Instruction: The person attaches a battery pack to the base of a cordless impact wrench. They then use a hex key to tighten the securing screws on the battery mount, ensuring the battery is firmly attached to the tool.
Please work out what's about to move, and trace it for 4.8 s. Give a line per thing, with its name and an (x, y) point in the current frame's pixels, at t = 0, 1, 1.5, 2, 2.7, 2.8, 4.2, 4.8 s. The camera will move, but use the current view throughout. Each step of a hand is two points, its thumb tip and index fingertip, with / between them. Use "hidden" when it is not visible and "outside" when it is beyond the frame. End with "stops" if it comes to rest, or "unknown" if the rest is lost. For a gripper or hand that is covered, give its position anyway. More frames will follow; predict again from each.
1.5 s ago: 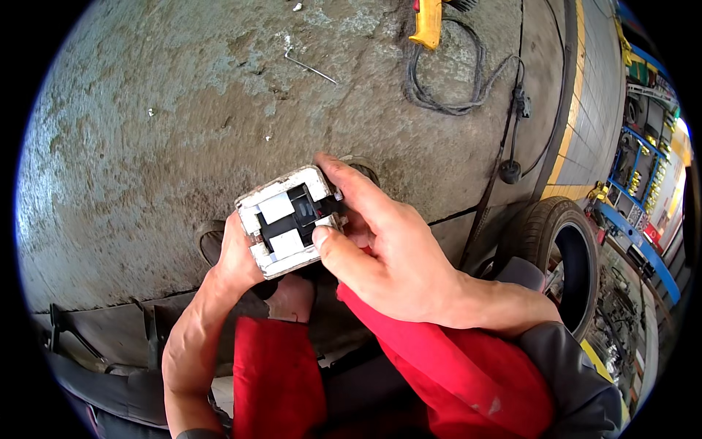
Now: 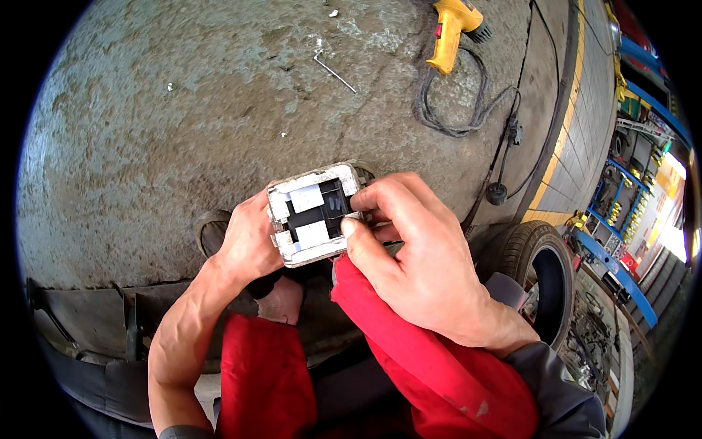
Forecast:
cordless impact wrench: (315, 216) (269, 179) (286, 228) (293, 188) (339, 145) (346, 134) (362, 228) (286, 220)
left hand: (311, 236)/(313, 190) (281, 207)/(269, 157) (325, 265)/(294, 199) (310, 242)/(278, 173) (511, 408)/(547, 380) (513, 406)/(549, 378) (324, 330)/(290, 284) (281, 277)/(263, 218)
right hand: (348, 238)/(360, 206) (319, 224)/(327, 174) (345, 259)/(354, 210) (348, 230)/(342, 207) (383, 164)/(355, 156) (387, 161)/(359, 153) (390, 277)/(358, 216) (329, 239)/(323, 228)

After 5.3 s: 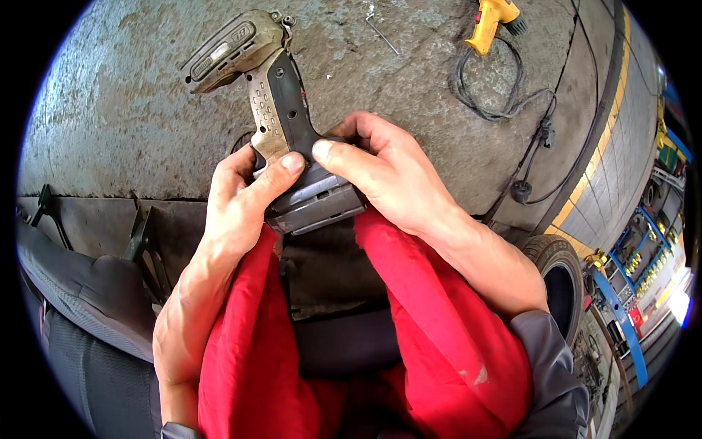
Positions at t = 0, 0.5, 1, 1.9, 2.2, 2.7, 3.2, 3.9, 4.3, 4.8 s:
cordless impact wrench: (285, 130) (271, 134) (265, 143) (226, 129) (224, 124) (214, 121) (226, 116) (234, 120) (236, 120) (227, 123)
silver L-shaped hex key: (383, 37) (383, 37) (383, 37) hidden hidden (308, 69) (299, 88) (313, 98) (305, 95) (321, 89)
left hand: (296, 159)/(301, 145) (285, 168)/(288, 149) (277, 179)/(280, 160) (240, 153)/(245, 141) (238, 148)/(244, 136) (234, 147)/(239, 132) (243, 144)/(243, 133) (248, 154)/(243, 137) (251, 155)/(246, 138) (245, 152)/(240, 133)
right hand: (326, 145)/(326, 151) (319, 175)/(313, 154) (308, 174)/(299, 167) (366, 23)/(371, 15) (327, 16)/(338, 10) (282, 92)/(284, 84) (271, 135)/(283, 122) (280, 140)/(291, 128) (278, 123)/(292, 118) (300, 116)/(305, 106)

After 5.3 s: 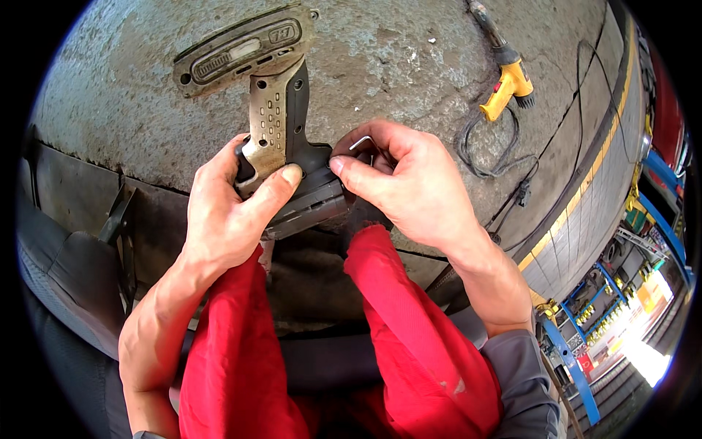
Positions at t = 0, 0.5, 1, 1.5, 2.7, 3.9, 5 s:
cordless impact wrench: (280, 130) (283, 134) (280, 135) (271, 137) (295, 152) (280, 129) (261, 129)
silver L-shaped hex key: (367, 140) (363, 134) (363, 138) (461, 193) (391, 127) (432, 192) (375, 202)
small dark screw: (322, 163) (322, 163) (322, 163) (322, 163) (322, 163) (322, 163) (337, 157)
left hand: (292, 172)/(281, 148) (293, 170)/(280, 148) (290, 172)/(279, 154) (284, 176)/(275, 154) (330, 203)/(323, 171) (340, 177)/(327, 149) (307, 170)/(301, 137)
right hand: (338, 165)/(341, 160) (336, 162)/(342, 154) (326, 163)/(333, 157) (432, 189)/(401, 177) (367, 200)/(377, 145) (501, 229)/(455, 207) (408, 254)/(372, 241)

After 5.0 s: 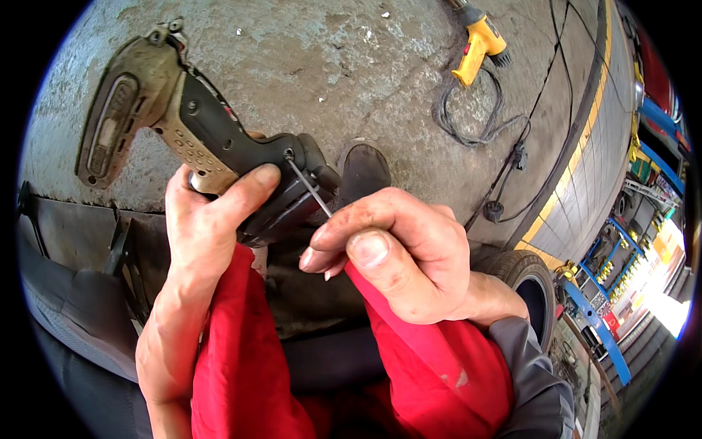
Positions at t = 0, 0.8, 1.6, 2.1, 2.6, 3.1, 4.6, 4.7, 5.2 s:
cordless impact wrench: (214, 143) (207, 137) (211, 145) (216, 148) (231, 144) (234, 150) (269, 134) (266, 137) (263, 123)
silver L-shaped hex key: (314, 193) (300, 206) (313, 195) (313, 198) (298, 194) (297, 195) hidden hidden (355, 117)
left hand: (263, 172)/(256, 141) (257, 166)/(250, 140) (261, 171)/(257, 147) (268, 173)/(259, 150) (272, 177)/(263, 159) (273, 177)/(263, 163) (295, 155)/(288, 150) (291, 155)/(284, 150) (290, 136)/(297, 127)
right hand: (354, 243)/(323, 234) (290, 291)/(314, 271) (346, 227)/(313, 232) (330, 255)/(310, 210) (321, 237)/(290, 222) (320, 230)/(296, 229) (311, 183)/(319, 174) (320, 188)/(322, 180) (318, 168)/(343, 117)

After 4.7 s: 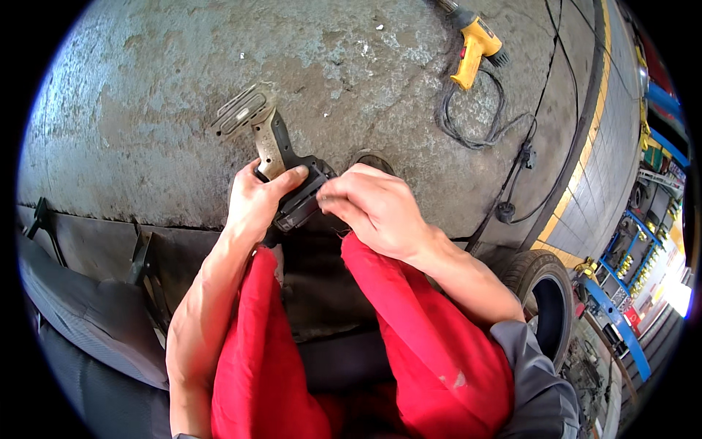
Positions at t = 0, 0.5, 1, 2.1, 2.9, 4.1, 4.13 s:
cordless impact wrench: (276, 154) (271, 142) (310, 117) (317, 192) (244, 175) (210, 186) (212, 185)
silver L-shaped hex key: hidden (357, 131) (392, 82) hidden (406, 94) (358, 67) (357, 69)
left hand: (300, 169)/(294, 165) (296, 153)/(303, 144) (315, 152)/(328, 140) (330, 171)/(324, 160) (221, 158)/(252, 146) (183, 206)/(223, 138) (188, 213)/(226, 137)
right hand: (325, 200)/(327, 192) (323, 181)/(346, 131) (373, 104)/(369, 88) (293, 165)/(318, 152) (413, 53)/(398, 57) (346, 65)/(355, 65) (344, 68)/(352, 68)

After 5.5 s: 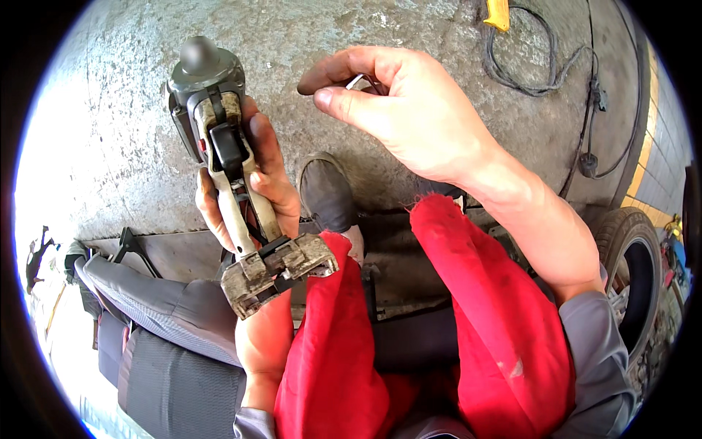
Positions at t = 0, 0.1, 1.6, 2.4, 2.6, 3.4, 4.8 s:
cordless impact wrench: (228, 165) (230, 164) (263, 180) (269, 180) (278, 176) (297, 175) (321, 166)
silver L-shaped hex key: (362, 81) (364, 84) (346, 166) (388, 146) (420, 118) (356, 104) (379, 136)
left hand: (198, 188)/(223, 107) (197, 184)/(225, 107) (241, 206)/(278, 117) (270, 205)/(282, 121) (287, 186)/(289, 124) (322, 181)/(324, 145) (345, 157)/(345, 145)
right hand: (321, 100)/(309, 88) (320, 106)/(309, 95) (294, 212)/(298, 178) (349, 185)/(349, 161) (367, 135)/(346, 119) (305, 136)/(321, 132) (348, 148)/(340, 133)

